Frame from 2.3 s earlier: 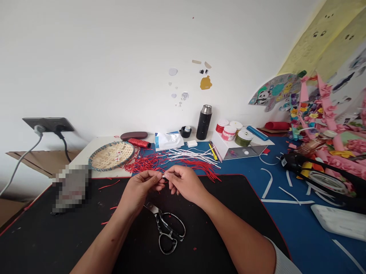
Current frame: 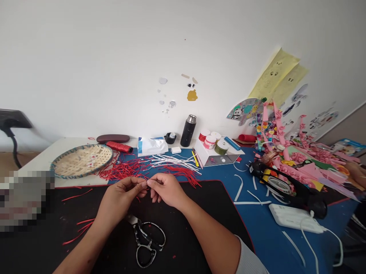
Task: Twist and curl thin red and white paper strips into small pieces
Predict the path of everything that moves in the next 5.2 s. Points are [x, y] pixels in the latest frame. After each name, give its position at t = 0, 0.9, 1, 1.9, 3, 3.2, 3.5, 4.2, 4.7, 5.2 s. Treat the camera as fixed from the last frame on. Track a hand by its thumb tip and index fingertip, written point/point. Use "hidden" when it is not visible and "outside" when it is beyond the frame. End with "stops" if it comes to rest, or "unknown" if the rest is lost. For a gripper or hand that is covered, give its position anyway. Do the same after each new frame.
folded white paper strip: [146, 182] [149, 181] [150, 181] [151, 184] [149, 182] [150, 183] [150, 184] [152, 183] [149, 182] [156, 188]
thin red paper strip: hidden [171, 176] [167, 175] [150, 187] [142, 191] [143, 190] [148, 183] [137, 180] [138, 181] [144, 184]
right hand: [145, 180]/[147, 187] [173, 176]/[174, 177] [169, 174]/[173, 175] [154, 184]/[149, 187] [145, 199]/[142, 204] [146, 197]/[144, 203] [152, 189]/[151, 193] [148, 192]/[147, 200] [148, 193]/[148, 199] [154, 185]/[155, 191]

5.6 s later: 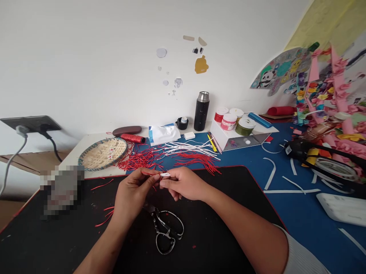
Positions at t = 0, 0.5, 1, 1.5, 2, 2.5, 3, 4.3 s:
folded white paper strip: [165, 175] [159, 172] [157, 170] [157, 175] hidden hidden hidden hidden
left hand: [162, 174]/[159, 175] [159, 172]/[154, 172] [155, 172]/[150, 172] [159, 174]/[154, 174] [163, 176]/[159, 176] [165, 178]/[160, 177] [167, 178]/[162, 178] [167, 176]/[164, 181]
right hand: [161, 183]/[164, 190] [160, 177]/[161, 185] [163, 176]/[161, 171] [161, 179]/[155, 178] [161, 179]/[157, 179] [163, 177]/[160, 181] [164, 175]/[163, 176] [162, 174]/[163, 173]

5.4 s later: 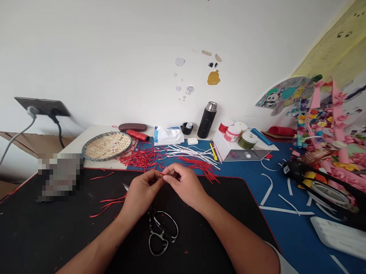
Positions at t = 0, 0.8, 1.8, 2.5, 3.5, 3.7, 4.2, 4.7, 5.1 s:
left hand: [167, 177]/[167, 182] [169, 176]/[168, 177] [169, 175]/[165, 178] [167, 177]/[166, 181] [164, 177]/[165, 182] [163, 176]/[164, 182] [165, 177]/[165, 182] [167, 175]/[165, 180] [162, 167]/[157, 172]
right hand: [164, 177]/[162, 175] [166, 176]/[165, 176] [165, 177]/[168, 176] [167, 177]/[162, 175] [167, 178]/[166, 181] [163, 179]/[164, 184] [166, 180]/[167, 179] stops

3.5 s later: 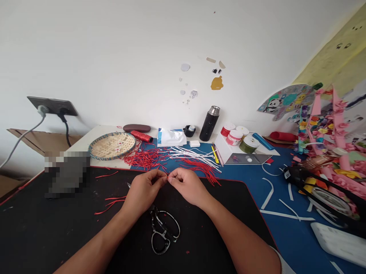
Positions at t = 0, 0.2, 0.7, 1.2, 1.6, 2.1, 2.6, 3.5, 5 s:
thin red paper strip: [168, 177] [167, 181] [167, 179] [168, 177] [165, 175] [162, 177] [159, 173] [161, 175] [164, 173]
left hand: [167, 177]/[168, 182] [167, 177]/[167, 182] [168, 177]/[168, 182] [171, 175]/[168, 180] [165, 168]/[160, 173] [162, 166]/[158, 171] [161, 165]/[158, 169] [163, 166]/[162, 161] [167, 170]/[165, 174]

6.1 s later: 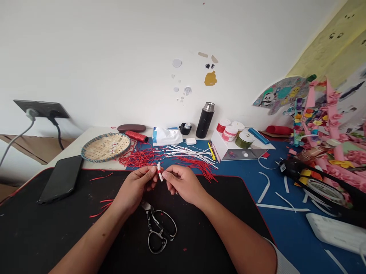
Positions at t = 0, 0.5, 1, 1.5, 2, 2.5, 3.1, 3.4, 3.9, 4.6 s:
folded white paper strip: [160, 172] [155, 174] [150, 174] [147, 168] [156, 177] [157, 177] [157, 177] [156, 175] [152, 179] [158, 178]
thin red paper strip: [160, 172] [157, 173] [153, 173] [149, 170] [157, 175] [158, 175] [158, 175] [158, 175] [154, 179] [154, 179]
left hand: [159, 168]/[157, 179] [155, 164]/[153, 176] [149, 163]/[145, 175] [146, 160]/[148, 166] [157, 168]/[159, 173] [159, 168]/[160, 174] [159, 168]/[160, 174] [157, 167]/[157, 171] [155, 166]/[153, 175] [155, 165]/[156, 173]
right hand: [162, 173]/[163, 181] [163, 173]/[166, 184] [162, 175]/[167, 188] [162, 174]/[163, 183] [153, 180]/[157, 184] [155, 178]/[158, 186] [155, 177]/[159, 185] [157, 177]/[161, 187] [154, 184]/[160, 192] [156, 187]/[162, 196]

